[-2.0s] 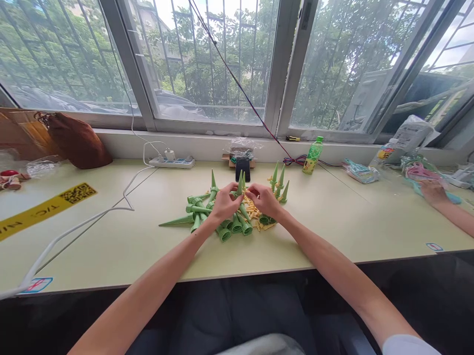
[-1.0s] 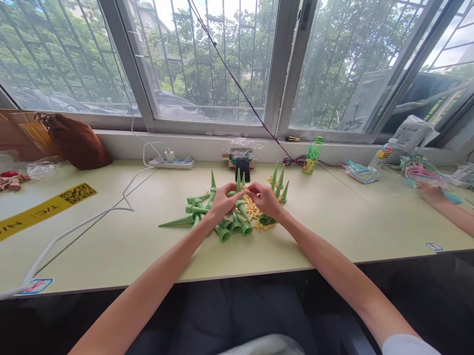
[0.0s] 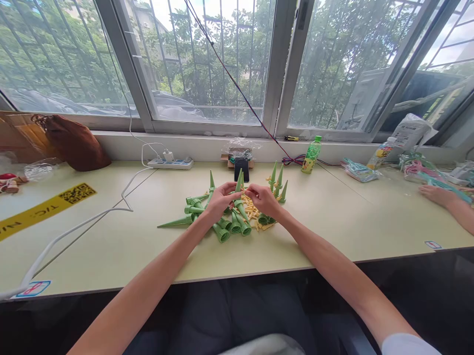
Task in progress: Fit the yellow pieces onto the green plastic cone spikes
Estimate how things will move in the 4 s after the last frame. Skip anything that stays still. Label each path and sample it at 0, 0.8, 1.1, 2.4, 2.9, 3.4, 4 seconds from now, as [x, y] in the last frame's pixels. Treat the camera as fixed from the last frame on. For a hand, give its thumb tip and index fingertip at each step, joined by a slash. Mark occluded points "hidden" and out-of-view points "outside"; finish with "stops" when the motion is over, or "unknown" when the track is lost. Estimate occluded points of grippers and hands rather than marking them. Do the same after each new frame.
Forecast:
green plastic cone spike with yellow fitting: [242, 182] [242, 182] [242, 182] [243, 183] [243, 183] [246, 194] [252, 191]
left hand: [244, 193]/[242, 187] [245, 193]/[242, 188] [246, 192]/[243, 189] [244, 194]/[246, 191] [245, 193]/[246, 192] [251, 202]/[248, 204] [243, 194]/[245, 194]
right hand: [246, 192]/[249, 198] [246, 191]/[251, 200] [244, 193]/[247, 197] [245, 193]/[250, 200] [245, 190]/[252, 200] [248, 187]/[247, 189] [253, 180]/[256, 186]

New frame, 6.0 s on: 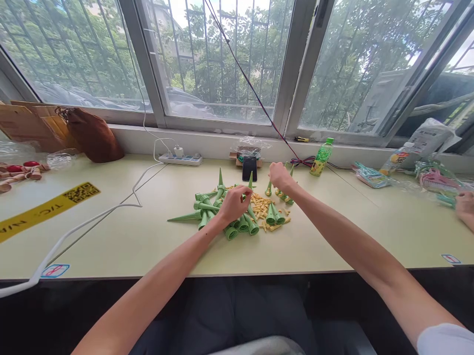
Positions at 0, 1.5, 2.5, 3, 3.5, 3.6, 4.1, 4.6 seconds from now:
green plastic cone spike: [250, 183] [245, 191] [250, 184] stops
right hand: [269, 176]/[269, 180] [257, 186]/[257, 190] [258, 195]/[256, 195] [254, 200]/[253, 198] [255, 200]/[254, 197] [255, 200]/[254, 196] [258, 199]/[257, 198] [257, 194]/[258, 190]

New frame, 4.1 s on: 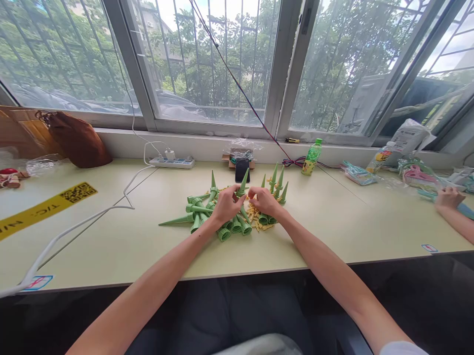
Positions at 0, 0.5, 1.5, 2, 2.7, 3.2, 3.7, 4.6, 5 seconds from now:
green plastic cone spike: [243, 185] [243, 185] [244, 187] [244, 188] [245, 192] [244, 197] [241, 186] [242, 181] [245, 174]
small yellow plastic piece: [248, 193] [249, 193] [249, 188] [248, 190] [248, 191] [247, 192] [246, 189] [245, 185] [249, 182]
left hand: [247, 196]/[246, 191] [246, 195]/[245, 191] [249, 197]/[246, 194] [250, 198]/[242, 199] [251, 200]/[250, 190] [252, 200]/[249, 191] [249, 195]/[246, 189] [242, 188]/[244, 185] [249, 184]/[248, 181]
right hand: [251, 200]/[250, 199] [250, 196]/[250, 192] [249, 186]/[254, 187] [249, 187]/[253, 188] [250, 188]/[253, 189] [248, 188]/[251, 189] [248, 186]/[249, 186] [247, 186]/[243, 185] [255, 185]/[246, 178]

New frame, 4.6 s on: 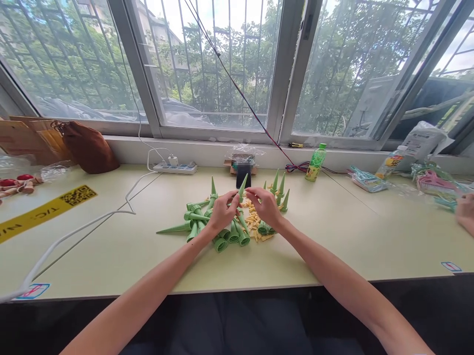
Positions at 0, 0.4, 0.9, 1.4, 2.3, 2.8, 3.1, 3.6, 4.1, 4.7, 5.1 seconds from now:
green plastic cone spike: [242, 188] [245, 182] [245, 188] [244, 194] [245, 198] [248, 202] [249, 198] [245, 208] [247, 205] [248, 202] [247, 199]
small yellow plastic piece: [245, 192] [250, 189] [250, 194] [250, 196] [250, 199] stops
left hand: [241, 196]/[244, 193] [249, 192]/[248, 188] [248, 198]/[247, 194] [247, 202]/[249, 198] [245, 203]/[250, 197] [248, 205]/[254, 198] [245, 202]/[251, 194] [243, 202]/[247, 194] [246, 211]/[250, 199] [248, 208]/[249, 204] [247, 207]/[250, 205]
right hand: [247, 194]/[243, 192] [255, 193]/[247, 185] [255, 198]/[247, 191] [255, 200]/[248, 198] [253, 199]/[252, 204] [257, 197]/[259, 207] [259, 197]/[259, 205] [255, 204]/[255, 209] [257, 205]/[257, 212] stops

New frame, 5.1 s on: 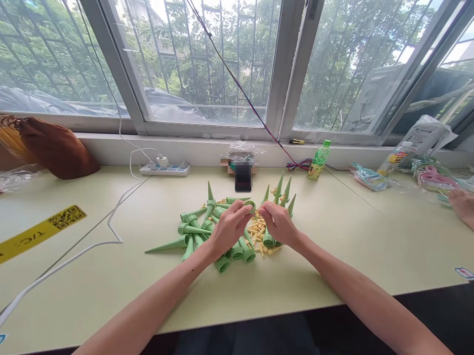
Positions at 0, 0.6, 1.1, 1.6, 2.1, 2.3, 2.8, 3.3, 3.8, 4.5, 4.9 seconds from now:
green plastic cone spike: [250, 207] [252, 207] [249, 205] [250, 203] [252, 204] [253, 203] [251, 212] [252, 220] stops
left hand: [251, 216]/[254, 213] [248, 212]/[249, 200] [249, 211]/[252, 204] [254, 217]/[253, 203] [256, 218]/[250, 197] [252, 213]/[248, 196] [248, 206]/[252, 209] [253, 209]/[252, 212] [252, 208]/[250, 207] [255, 212]/[250, 209] [253, 212]/[255, 212]
right hand: [262, 210]/[264, 220] [263, 208]/[259, 212] [260, 211]/[255, 208] [260, 210]/[258, 213] [261, 208]/[268, 219] [262, 207]/[264, 216] [260, 209]/[258, 213] [257, 212]/[256, 211] [259, 211]/[254, 206] [259, 212]/[254, 210] [259, 213]/[257, 216]

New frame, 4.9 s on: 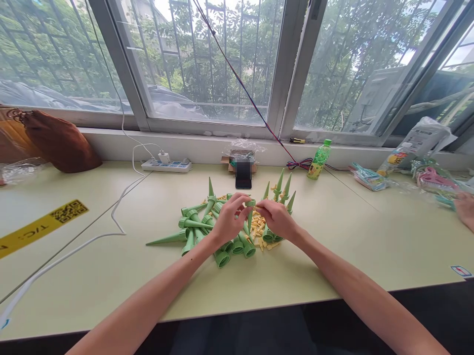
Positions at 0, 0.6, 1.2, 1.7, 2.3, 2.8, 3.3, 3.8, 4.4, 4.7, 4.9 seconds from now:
green plastic cone spike: [250, 212] [250, 208] [249, 205] [244, 210] [246, 212] [246, 213] [251, 197] [251, 197] [250, 204] stops
left hand: [252, 207]/[254, 207] [252, 207]/[254, 202] [244, 197]/[249, 200] [246, 197]/[251, 199] [249, 199]/[250, 202] [248, 201]/[250, 202] [255, 210]/[252, 193] [254, 207]/[253, 194] [248, 199]/[249, 202] [250, 200]/[251, 199] [250, 202]/[251, 198]

